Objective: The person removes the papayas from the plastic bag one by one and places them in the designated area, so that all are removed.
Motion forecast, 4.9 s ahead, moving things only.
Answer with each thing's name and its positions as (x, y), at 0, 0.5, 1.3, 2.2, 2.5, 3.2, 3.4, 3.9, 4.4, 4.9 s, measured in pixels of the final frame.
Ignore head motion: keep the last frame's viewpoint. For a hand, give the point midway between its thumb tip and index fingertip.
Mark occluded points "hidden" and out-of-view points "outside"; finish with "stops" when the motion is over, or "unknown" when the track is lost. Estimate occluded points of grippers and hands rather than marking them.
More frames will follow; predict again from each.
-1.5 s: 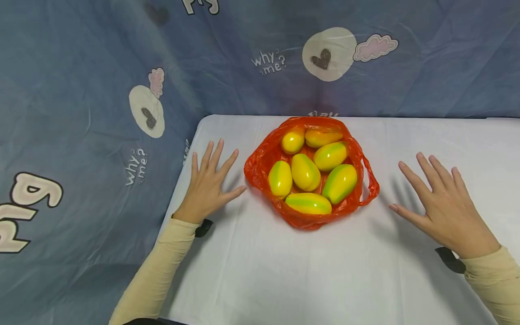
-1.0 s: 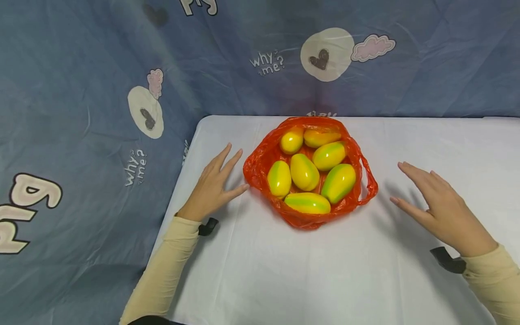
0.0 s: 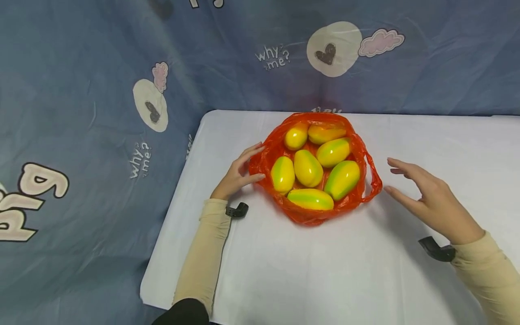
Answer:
yellow-green papaya: (308, 169) (308, 169) (308, 169) (308, 169) (306, 168) (306, 168) (305, 167) (305, 164) (310, 156) (322, 148)
right hand: (378, 178) (361, 175) (320, 160) (290, 166) (287, 167) (289, 165) (289, 165) (290, 160) (297, 153) (312, 144)

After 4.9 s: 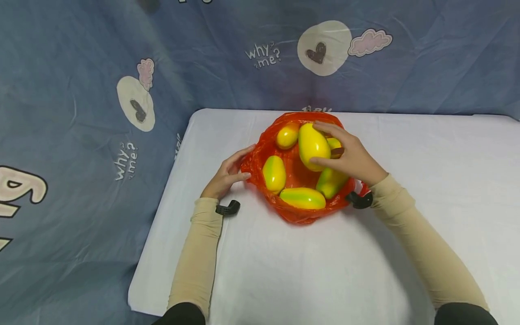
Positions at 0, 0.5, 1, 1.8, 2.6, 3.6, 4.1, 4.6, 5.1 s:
yellow-green papaya: (314, 147) (334, 137) (358, 128) (372, 129) (372, 131) (371, 135) stops
right hand: (303, 143) (325, 133) (351, 123) (366, 123) (365, 122) (363, 128) (363, 128) (363, 128) (367, 126)

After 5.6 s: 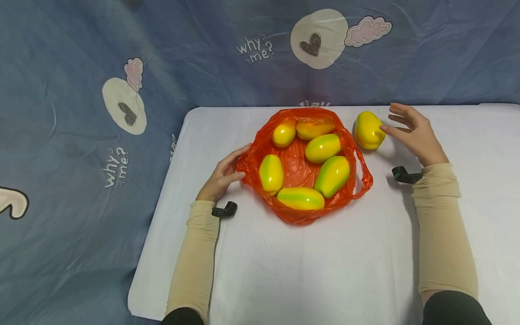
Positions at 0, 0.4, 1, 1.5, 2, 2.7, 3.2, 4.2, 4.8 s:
right hand: (376, 116) (377, 111) (364, 113) (334, 123) (299, 140) (276, 155) (266, 162) (255, 170) (253, 169)

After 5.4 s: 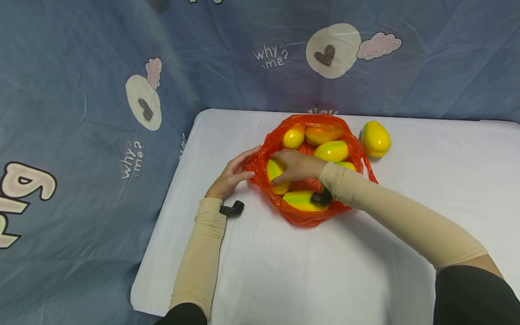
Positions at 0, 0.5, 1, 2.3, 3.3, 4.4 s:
yellow-green papaya: (279, 176) (280, 172) (283, 168) (309, 148) (344, 137) (378, 130)
right hand: (263, 170) (265, 168) (269, 163) (301, 144) (340, 133) (377, 128)

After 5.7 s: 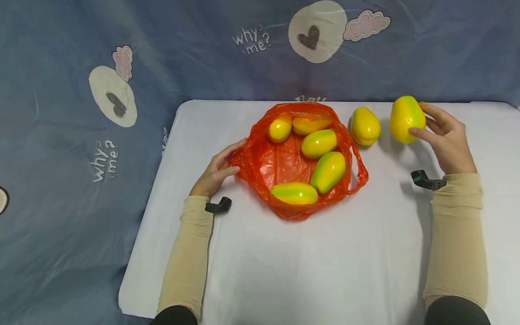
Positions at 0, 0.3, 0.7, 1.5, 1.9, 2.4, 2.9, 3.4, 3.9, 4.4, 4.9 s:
yellow-green papaya: (407, 120) (402, 124) (398, 126) (395, 127) stops
right hand: (405, 119) (398, 121) (392, 124) (388, 122) (389, 122) (392, 122) (405, 112) (392, 109) (359, 109) (315, 120) (286, 129)

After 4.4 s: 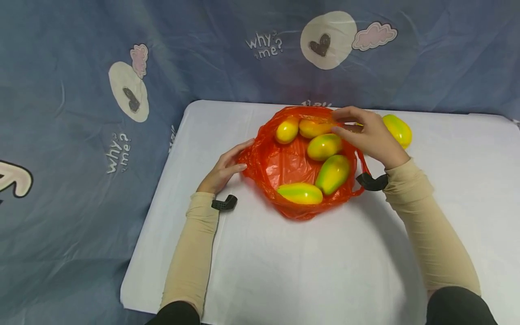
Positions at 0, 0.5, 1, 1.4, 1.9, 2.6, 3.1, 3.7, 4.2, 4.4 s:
yellow-green papaya: (287, 130) (287, 130) (287, 130) (287, 130) (286, 130) (289, 140) stops
right hand: (323, 123) (295, 131) (280, 129) (276, 127) (273, 128) (274, 139) (271, 144) (271, 145) (273, 143) (274, 142)

